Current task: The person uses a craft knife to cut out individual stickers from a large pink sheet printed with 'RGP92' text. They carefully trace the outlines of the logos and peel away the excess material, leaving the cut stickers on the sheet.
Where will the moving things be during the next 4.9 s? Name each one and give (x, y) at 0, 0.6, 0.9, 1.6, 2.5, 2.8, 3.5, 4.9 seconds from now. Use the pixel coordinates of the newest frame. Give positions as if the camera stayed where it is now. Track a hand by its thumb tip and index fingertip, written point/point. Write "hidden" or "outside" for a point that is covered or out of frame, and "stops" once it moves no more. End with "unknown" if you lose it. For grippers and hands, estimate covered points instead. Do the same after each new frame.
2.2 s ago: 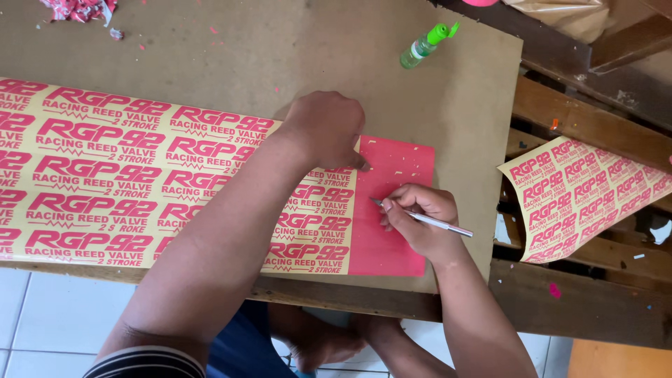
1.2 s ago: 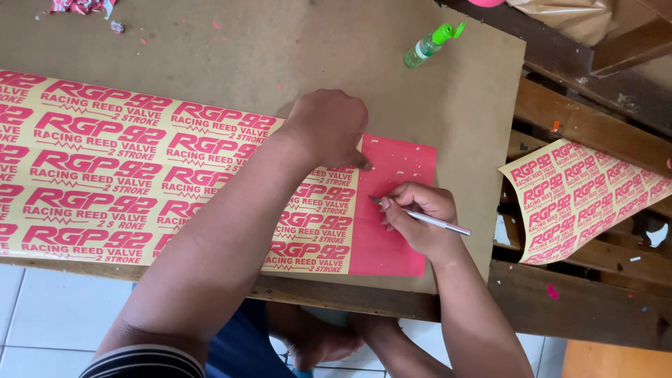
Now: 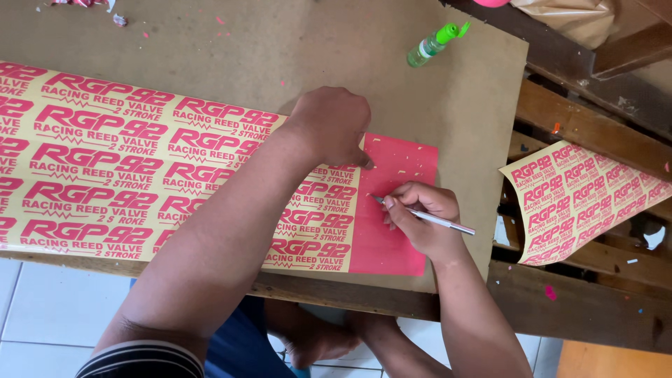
silver craft knife: (423, 215) (482, 173) outside (349, 7) (443, 237) stops
left hand: (364, 158)/(352, 144) (363, 158)/(351, 125) (363, 167)/(364, 133) (365, 173)/(362, 140) (364, 159)/(353, 145) stops
right hand: (387, 201)/(396, 214) (456, 157)/(452, 165) outside outside (411, 218)/(418, 223) stops

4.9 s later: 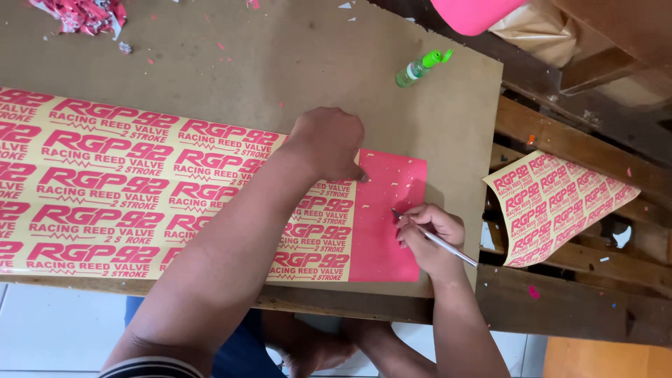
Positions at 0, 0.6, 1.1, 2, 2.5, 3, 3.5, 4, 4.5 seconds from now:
silver craft knife: (435, 238) (434, 239) (453, 243) outside (471, 216) (459, 254) (444, 245) (446, 244) (450, 246)
left hand: (358, 176)/(347, 159) (359, 172)/(346, 154) (359, 176)/(348, 157) (368, 187)/(371, 153) (369, 186)/(359, 156) (361, 178)/(347, 165) stops
right hand: (403, 222)/(411, 232) (404, 226)/(410, 232) (418, 220)/(427, 231) outside (448, 199)/(441, 194) (427, 230)/(430, 233) (415, 227)/(420, 235) (418, 224)/(422, 233) (420, 224)/(424, 234)

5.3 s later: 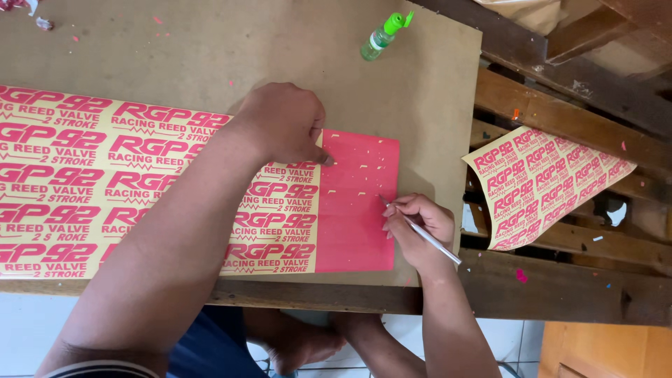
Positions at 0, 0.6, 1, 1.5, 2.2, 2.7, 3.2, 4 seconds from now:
silver craft knife: (420, 230) (420, 229) (440, 237) outside outside outside outside (424, 219)
left hand: (321, 157)/(309, 145) (322, 156)/(310, 144) (325, 158)/(313, 143) (321, 162)/(319, 131) (323, 165)/(319, 133) (325, 167)/(329, 135) (329, 173)/(333, 142) (319, 161)/(305, 124)
right hand: (392, 209)/(395, 219) (392, 209)/(396, 219) (410, 209)/(412, 218) outside outside outside outside (396, 206)/(394, 200)

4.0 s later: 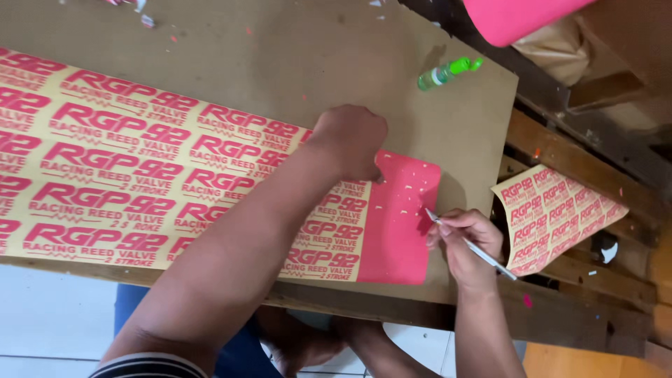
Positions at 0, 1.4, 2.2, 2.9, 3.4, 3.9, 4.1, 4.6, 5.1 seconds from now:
silver craft knife: (470, 245) (404, 255) (412, 254) outside (393, 56) (443, 262) (434, 265) (439, 266) (453, 265)
left hand: (378, 181)/(366, 145) (366, 173)/(353, 152) (370, 169)/(358, 149) (378, 178)/(379, 155) (376, 179)/(374, 154) (384, 175)/(369, 148) (381, 174)/(368, 158) stops
right hand: (444, 230)/(442, 224) (372, 228)/(378, 237) (380, 230)/(386, 237) outside (345, 35)/(347, 33) (407, 243)/(416, 239) (404, 240)/(409, 244) (410, 239)/(414, 246) (420, 240)/(426, 247)

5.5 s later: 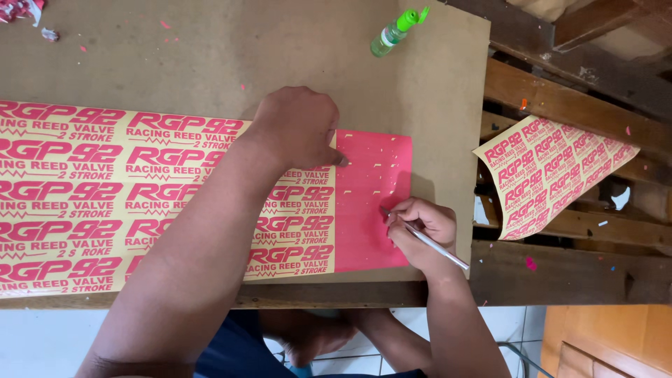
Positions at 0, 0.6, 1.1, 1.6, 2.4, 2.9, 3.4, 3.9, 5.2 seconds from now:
silver craft knife: (425, 238) (426, 240) (432, 241) (426, 240) (433, 240) (424, 237) (425, 239) (431, 239) outside
left hand: (337, 157)/(322, 143) (338, 157)/(323, 142) (337, 158)/(322, 143) (336, 158)/(320, 141) (337, 157)/(322, 141) (337, 155)/(323, 140) (336, 154)/(322, 140) (336, 157)/(322, 141) (338, 161)/(337, 132)
right hand: (392, 217)/(399, 227) (393, 218)/(400, 229) (396, 219)/(405, 230) (393, 219)/(400, 230) (397, 221)/(405, 230) (392, 217)/(399, 227) (393, 217)/(401, 230) (395, 221)/(405, 232) outside

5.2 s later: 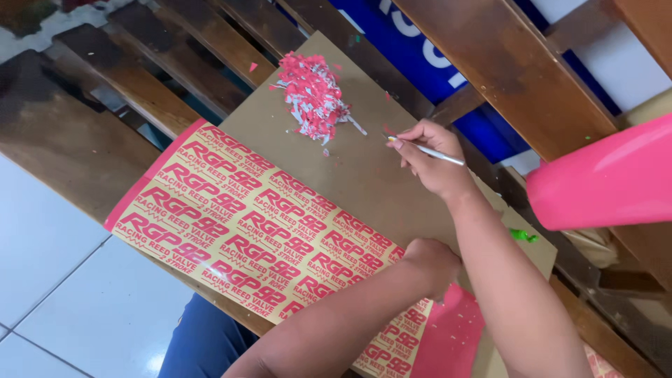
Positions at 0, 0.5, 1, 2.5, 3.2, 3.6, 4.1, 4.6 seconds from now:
silver craft knife: (424, 150) (524, 369) outside (534, 365) (379, 122) (477, 193) outside outside
left hand: (439, 295)/(443, 273) (441, 296)/(432, 267) (442, 295)/(432, 281) (440, 287)/(431, 264) (438, 295)/(449, 281) (438, 293)/(440, 276) (438, 296)/(431, 267) (441, 293)/(432, 278)
right hand: (396, 143)/(400, 140) (498, 340)/(496, 337) (472, 370)/outside (505, 331)/(501, 334) (352, 123)/(358, 126) (446, 178)/(445, 176) (474, 371)/(477, 372) (467, 375)/outside

